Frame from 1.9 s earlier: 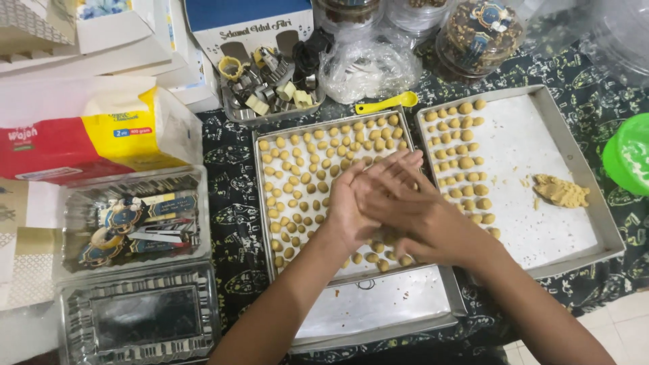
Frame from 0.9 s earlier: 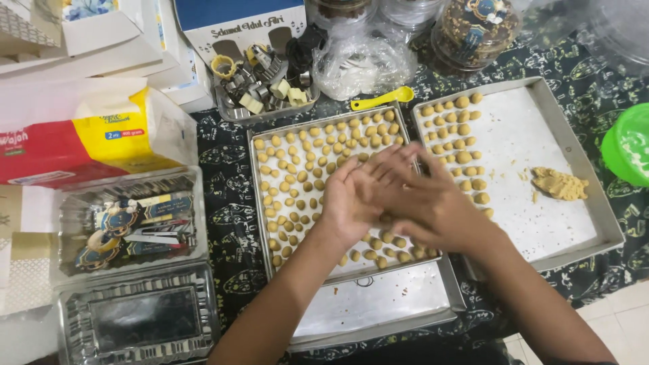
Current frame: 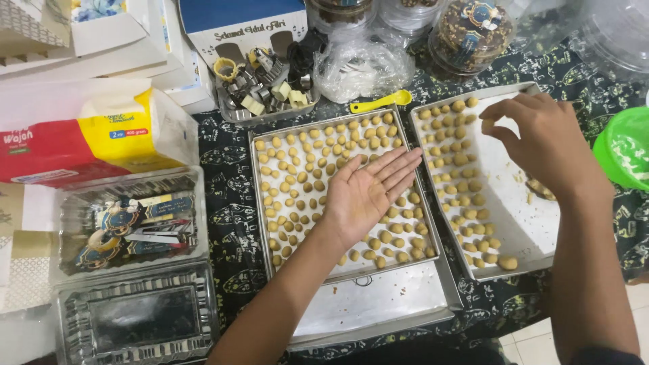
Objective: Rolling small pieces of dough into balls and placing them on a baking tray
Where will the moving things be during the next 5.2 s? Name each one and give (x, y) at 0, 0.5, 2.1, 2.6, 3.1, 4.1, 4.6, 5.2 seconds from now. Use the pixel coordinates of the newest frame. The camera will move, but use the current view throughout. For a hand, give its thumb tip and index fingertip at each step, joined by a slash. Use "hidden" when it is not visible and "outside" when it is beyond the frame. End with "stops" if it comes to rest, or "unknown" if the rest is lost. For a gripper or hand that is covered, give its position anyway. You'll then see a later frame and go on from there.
right hand: (492, 132)/(488, 125) (479, 133)/(481, 122) (572, 107)/(564, 87) unknown

